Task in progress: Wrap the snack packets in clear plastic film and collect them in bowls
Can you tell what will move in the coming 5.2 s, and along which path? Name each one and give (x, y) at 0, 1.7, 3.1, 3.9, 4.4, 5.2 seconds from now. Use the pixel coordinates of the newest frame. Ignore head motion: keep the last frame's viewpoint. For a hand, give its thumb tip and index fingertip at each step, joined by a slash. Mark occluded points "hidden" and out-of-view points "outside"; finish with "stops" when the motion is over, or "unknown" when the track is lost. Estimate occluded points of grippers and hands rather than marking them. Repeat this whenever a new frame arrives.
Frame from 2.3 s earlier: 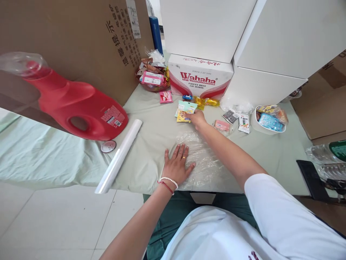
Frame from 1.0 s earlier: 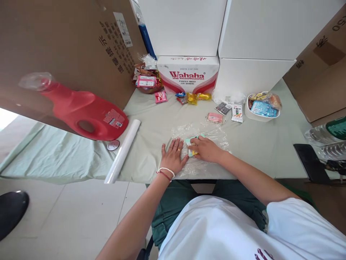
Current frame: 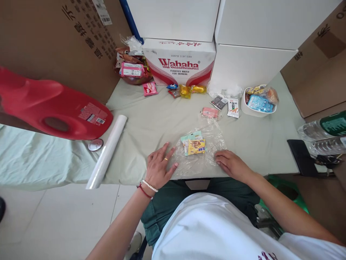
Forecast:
clear plastic film sheet: (197, 149) (192, 145) (191, 136) (189, 141) (195, 144) (195, 143)
left hand: (177, 164)/(175, 148) (163, 139)/(163, 137) (190, 156)/(196, 147) (186, 150)/(191, 142) (186, 131)/(192, 133) (181, 144)/(176, 143)
right hand: (219, 163)/(214, 163) (218, 161)/(214, 162) (194, 129)/(195, 130) (200, 144)/(194, 143) (199, 144)/(194, 142) (200, 152)/(194, 144)

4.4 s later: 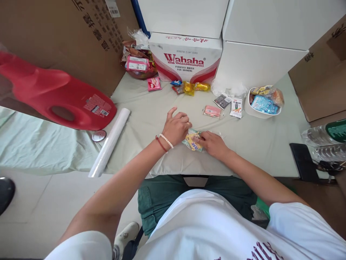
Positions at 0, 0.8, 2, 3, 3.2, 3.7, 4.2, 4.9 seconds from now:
green and yellow snack packets: (193, 141) (192, 140) (193, 140) (191, 138) (193, 136) (213, 159) (263, 98) (261, 93)
clear plastic film sheet: (195, 141) (195, 140) (205, 143) (191, 138) (193, 137) (211, 159) (263, 98) (262, 93)
white bowl of wrapped snacks: (263, 103) (263, 103) (263, 103) (263, 103) (263, 103) (263, 103) (263, 103) (257, 100)
left hand: (187, 128)/(193, 130) (181, 140)/(176, 139) (195, 156)/(199, 146) (184, 171)/(191, 167) (177, 172)/(183, 170) (213, 164)/(209, 153) (200, 157)/(202, 154) (202, 162)/(208, 160)
right hand: (199, 141)/(194, 139) (199, 149)/(194, 141) (225, 142)/(226, 142) (178, 147)/(185, 137) (192, 142)/(189, 137) (217, 162)/(212, 151) (275, 97)/(274, 95) (260, 98)/(269, 89)

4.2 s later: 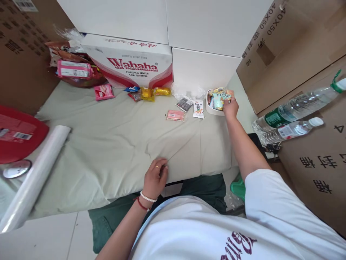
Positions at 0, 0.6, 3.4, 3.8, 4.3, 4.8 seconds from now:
green and yellow snack packets: (220, 100) (215, 95) (242, 75) stops
white bowl of wrapped snacks: (216, 104) (213, 102) (234, 84) stops
pink translucent bowl: (80, 75) (80, 75) (120, 112) (147, 97) (197, 122) (236, 114)
pile of assorted snack packets: (74, 64) (74, 64) (118, 106) (150, 98) (152, 108) (152, 108)
left hand: (166, 167)/(168, 163) (169, 171)/(175, 167) (118, 126)/(118, 129) (120, 91)/(120, 97) (167, 121)/(172, 124) (183, 149)/(186, 139)
right hand: (227, 98)/(228, 96) (215, 100)/(222, 91) unknown

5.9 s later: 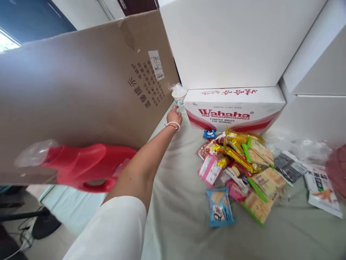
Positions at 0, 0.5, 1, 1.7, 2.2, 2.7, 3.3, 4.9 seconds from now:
white paper bowl: (180, 97) (179, 113) (177, 149) hidden hidden hidden hidden hidden
crumpled wad of plastic film: (178, 90) (177, 108) (174, 141) outside outside (317, 131) (303, 145) (303, 145)

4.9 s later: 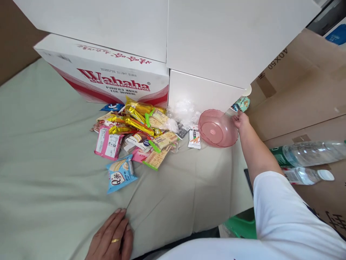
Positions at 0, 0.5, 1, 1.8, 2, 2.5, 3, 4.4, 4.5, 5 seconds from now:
white bowl of wrapped snacks: (234, 110) hidden hidden hidden hidden (235, 123) stops
clear plastic film sheet: (172, 125) (172, 125) (172, 125) (161, 210) (168, 215) (159, 232) (162, 237) (146, 222) (145, 220) (149, 223)
right hand: (238, 106)/(238, 108) (232, 96)/(232, 98) (226, 113)/(222, 113) (162, 223)/(166, 217) (172, 227)/(177, 218) (165, 231)/(171, 230) outside/(153, 237) outside/(141, 232) outside/(144, 232) (162, 238)/(162, 226)

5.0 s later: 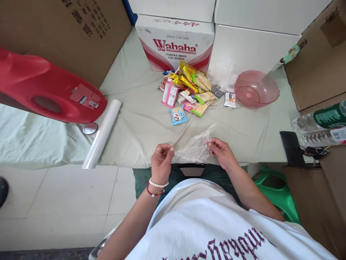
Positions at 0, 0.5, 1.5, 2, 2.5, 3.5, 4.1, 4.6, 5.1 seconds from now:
clear plastic film sheet: (194, 147) (206, 145) (193, 144) (195, 141) (204, 145) (205, 146) (200, 140) stops
left hand: (176, 147)/(172, 149) (200, 148)/(197, 149) (172, 130)/(174, 137) (169, 133)/(167, 136) (184, 149)/(191, 149) (191, 148)/(188, 139) (176, 143)/(171, 146) (188, 141)/(192, 133) (181, 139)/(178, 130)
right hand: (207, 143)/(205, 144) (209, 146)/(208, 144) (216, 143)/(214, 138) (214, 124)/(215, 125) (217, 123)/(217, 127) (203, 131)/(200, 133) (209, 113)/(208, 118) (196, 108)/(195, 103) (224, 148)/(224, 137)

